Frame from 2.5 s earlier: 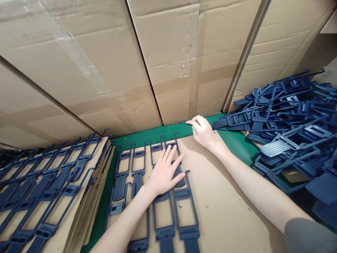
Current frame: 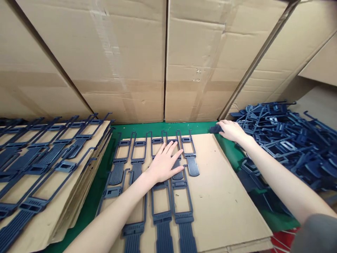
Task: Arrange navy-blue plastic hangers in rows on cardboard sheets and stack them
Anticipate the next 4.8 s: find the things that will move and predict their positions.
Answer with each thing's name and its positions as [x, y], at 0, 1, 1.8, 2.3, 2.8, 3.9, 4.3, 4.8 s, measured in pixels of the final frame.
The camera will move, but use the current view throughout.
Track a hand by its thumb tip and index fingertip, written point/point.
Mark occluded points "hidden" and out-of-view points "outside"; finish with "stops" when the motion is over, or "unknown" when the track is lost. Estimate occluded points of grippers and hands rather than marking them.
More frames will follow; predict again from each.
navy-blue plastic hanger: [223, 129] [227, 114] [211, 197] [207, 200] [207, 200] [210, 206] [209, 206] [205, 206]
right hand: [219, 131]/[216, 125] [229, 111]/[234, 113] [223, 202]/[209, 201] [219, 205]/[205, 199] [201, 180]/[192, 169] [205, 182]/[198, 179] [202, 182]/[195, 180] [199, 183]/[193, 177]

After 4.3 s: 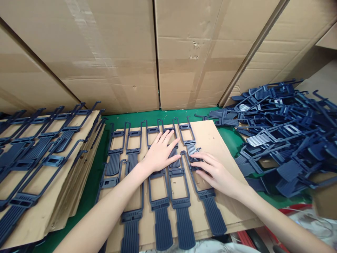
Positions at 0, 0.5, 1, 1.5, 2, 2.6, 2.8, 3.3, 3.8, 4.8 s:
right hand: [199, 170]/[192, 168] [196, 171]/[190, 165] [194, 171]/[189, 164] [188, 152]/[182, 142] [188, 152]/[180, 141] [184, 152]/[178, 140] [185, 151]/[179, 140] [188, 157]/[185, 156] [188, 158]/[184, 157] [189, 154]/[186, 153]

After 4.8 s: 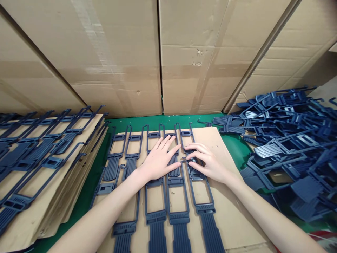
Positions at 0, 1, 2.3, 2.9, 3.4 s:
navy-blue plastic hanger: hidden hidden [227, 126] [224, 127] [226, 135]
right hand: [191, 163]/[187, 161] [191, 158]/[186, 156] [228, 131]/[226, 124] [230, 125]/[226, 123] [221, 133]/[223, 132]

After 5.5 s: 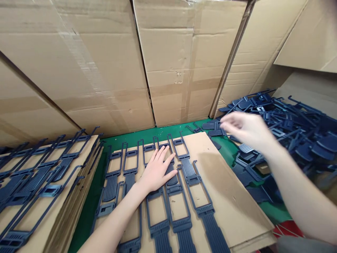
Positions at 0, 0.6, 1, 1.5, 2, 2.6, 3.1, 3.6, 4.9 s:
navy-blue plastic hanger: [212, 141] [214, 140] [213, 126] [208, 157] [207, 157] [200, 153] stops

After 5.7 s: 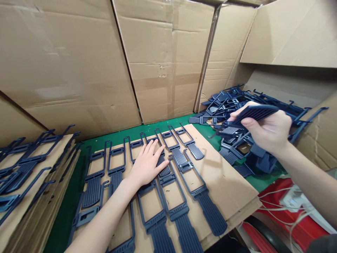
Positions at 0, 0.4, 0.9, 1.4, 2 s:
navy-blue plastic hanger: [240, 123] [226, 141] [237, 169] [220, 183] [219, 182]
right hand: [237, 120]/[231, 119] [237, 146]/[229, 140] [260, 183]/[243, 175] [243, 201]/[226, 189] [245, 222]/[225, 190]

